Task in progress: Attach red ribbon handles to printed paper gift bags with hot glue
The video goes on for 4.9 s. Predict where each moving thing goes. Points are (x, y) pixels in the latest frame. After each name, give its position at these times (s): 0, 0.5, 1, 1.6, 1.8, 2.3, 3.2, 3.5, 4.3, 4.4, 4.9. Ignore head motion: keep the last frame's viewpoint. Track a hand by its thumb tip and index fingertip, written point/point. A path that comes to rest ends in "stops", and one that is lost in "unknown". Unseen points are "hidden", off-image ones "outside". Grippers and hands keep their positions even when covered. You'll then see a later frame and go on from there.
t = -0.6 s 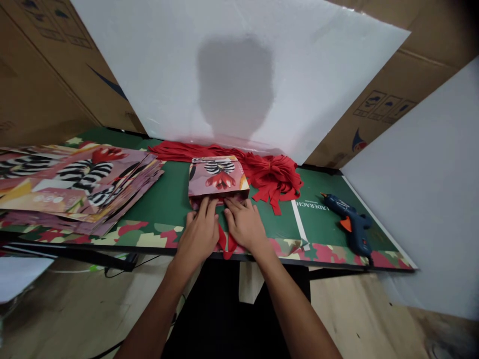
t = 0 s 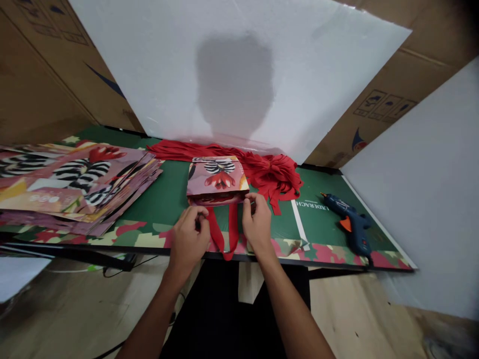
left hand: (201, 217)/(208, 216) (199, 227)/(203, 236) (204, 228)/(206, 235) (204, 227)/(207, 235) (204, 228)/(207, 235) (205, 227)/(208, 233) (245, 249)/(249, 245) (253, 264)/(258, 268) (203, 289)/(218, 297) (196, 291)/(207, 296) (199, 272)/(200, 262)
right hand: (249, 199)/(244, 199) (244, 208)/(241, 216) (260, 203)/(257, 204) (258, 205)/(254, 198) (266, 200)/(261, 205) (271, 212)/(269, 228) (269, 227)/(266, 252) (270, 244)/(264, 277) (273, 260)/(263, 297) (273, 259)/(263, 295) (234, 297)/(237, 293)

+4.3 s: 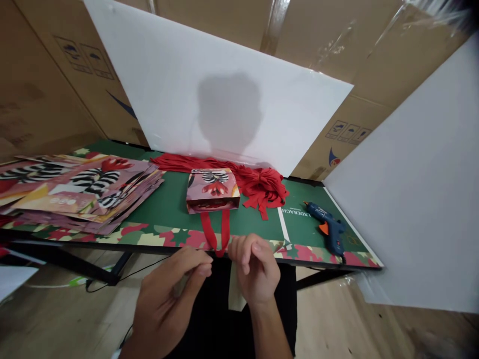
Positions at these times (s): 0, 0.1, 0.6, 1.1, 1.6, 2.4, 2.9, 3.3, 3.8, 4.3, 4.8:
left hand: (200, 265)/(211, 267) (194, 266)/(203, 268) (197, 254)/(198, 246) (217, 275)/(226, 273) (212, 285)/(225, 287) (212, 284)/(218, 300) (223, 281)/(229, 292) (199, 262)/(198, 287) (195, 224)/(196, 220) (211, 222)/(208, 210) (211, 222)/(208, 211)
right hand: (252, 242)/(244, 267) (252, 241)/(244, 266) (222, 267)/(225, 265) (220, 266)/(226, 265) (210, 280)/(224, 277) (207, 290)/(222, 286) (220, 289)/(229, 280) (233, 247)/(227, 262) (237, 214)/(236, 212) (221, 217)/(227, 204) (221, 216)/(227, 203)

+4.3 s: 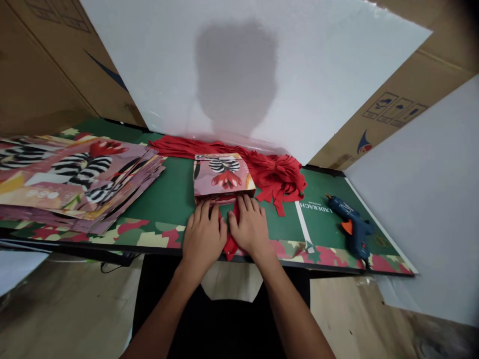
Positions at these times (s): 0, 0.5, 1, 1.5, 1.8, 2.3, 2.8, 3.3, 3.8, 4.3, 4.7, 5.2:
left hand: (220, 218)/(216, 204) (220, 218)/(216, 205) (219, 218)/(219, 204) (221, 217)/(224, 203) (216, 212)/(216, 195) (209, 215)/(208, 203) (213, 216)/(214, 203) (216, 219)/(216, 193) (220, 220)/(223, 200) (222, 219)/(222, 201) (221, 217)/(216, 196) (200, 206)/(188, 196)
right hand: (232, 212)/(238, 196) (231, 211)/(238, 195) (230, 213)/(227, 197) (226, 212)/(222, 199) (233, 207)/(225, 196) (238, 214)/(230, 200) (235, 211)/(229, 201) (228, 215)/(222, 199) (227, 214)/(219, 201) (231, 209)/(230, 196) (233, 208)/(231, 196) (246, 202)/(249, 191)

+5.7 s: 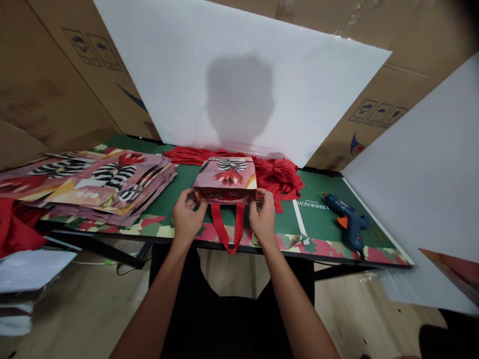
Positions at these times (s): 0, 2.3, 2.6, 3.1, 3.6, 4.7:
left hand: (206, 198)/(198, 191) (208, 201)/(204, 204) (207, 200)/(201, 205) (205, 202)/(200, 206) (206, 203)/(203, 191) (210, 199)/(203, 194)
right hand: (254, 199)/(254, 192) (250, 204)/(245, 187) (250, 204)/(246, 187) (249, 204)/(245, 188) (250, 205)/(248, 190) (251, 200)/(245, 195)

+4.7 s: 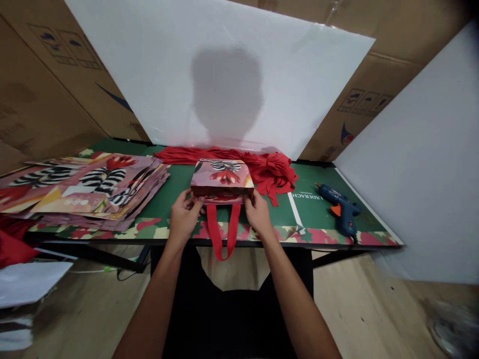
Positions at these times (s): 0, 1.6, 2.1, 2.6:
pink printed gift bag with red ribbon handle: (222, 179) (237, 181) (242, 183) (254, 184)
left hand: (205, 198)/(199, 193) (454, 309)/(393, 266) (367, 249)/(368, 222) (350, 239)/(360, 211)

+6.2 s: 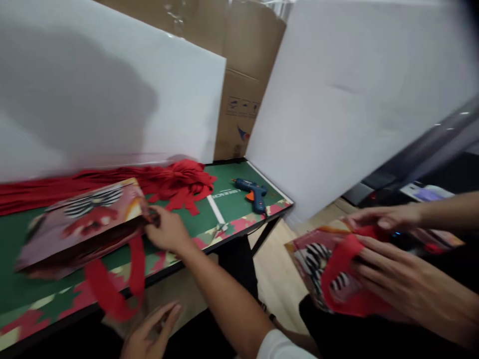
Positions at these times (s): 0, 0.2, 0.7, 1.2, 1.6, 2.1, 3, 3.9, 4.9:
pink printed gift bag with red ribbon handle: (86, 225) (97, 225) (101, 223) (99, 226) (98, 227) (100, 225) (81, 220) (93, 215) (88, 229)
left hand: (180, 310)/(176, 313) (120, 309)/(136, 326) (72, 262)/(46, 251) (77, 264)/(49, 253) (79, 262)/(52, 252) (81, 262)/(52, 252) (71, 266)/(54, 260) (77, 264)/(57, 255) (57, 264)/(62, 258)
right hand: (145, 228)/(144, 210) (150, 228)/(146, 210) (148, 228)/(145, 212) (148, 230)/(142, 215) (148, 230)/(142, 214) (148, 230)/(142, 214) (131, 238)/(143, 206) (138, 245)/(140, 206) (132, 233)/(136, 218)

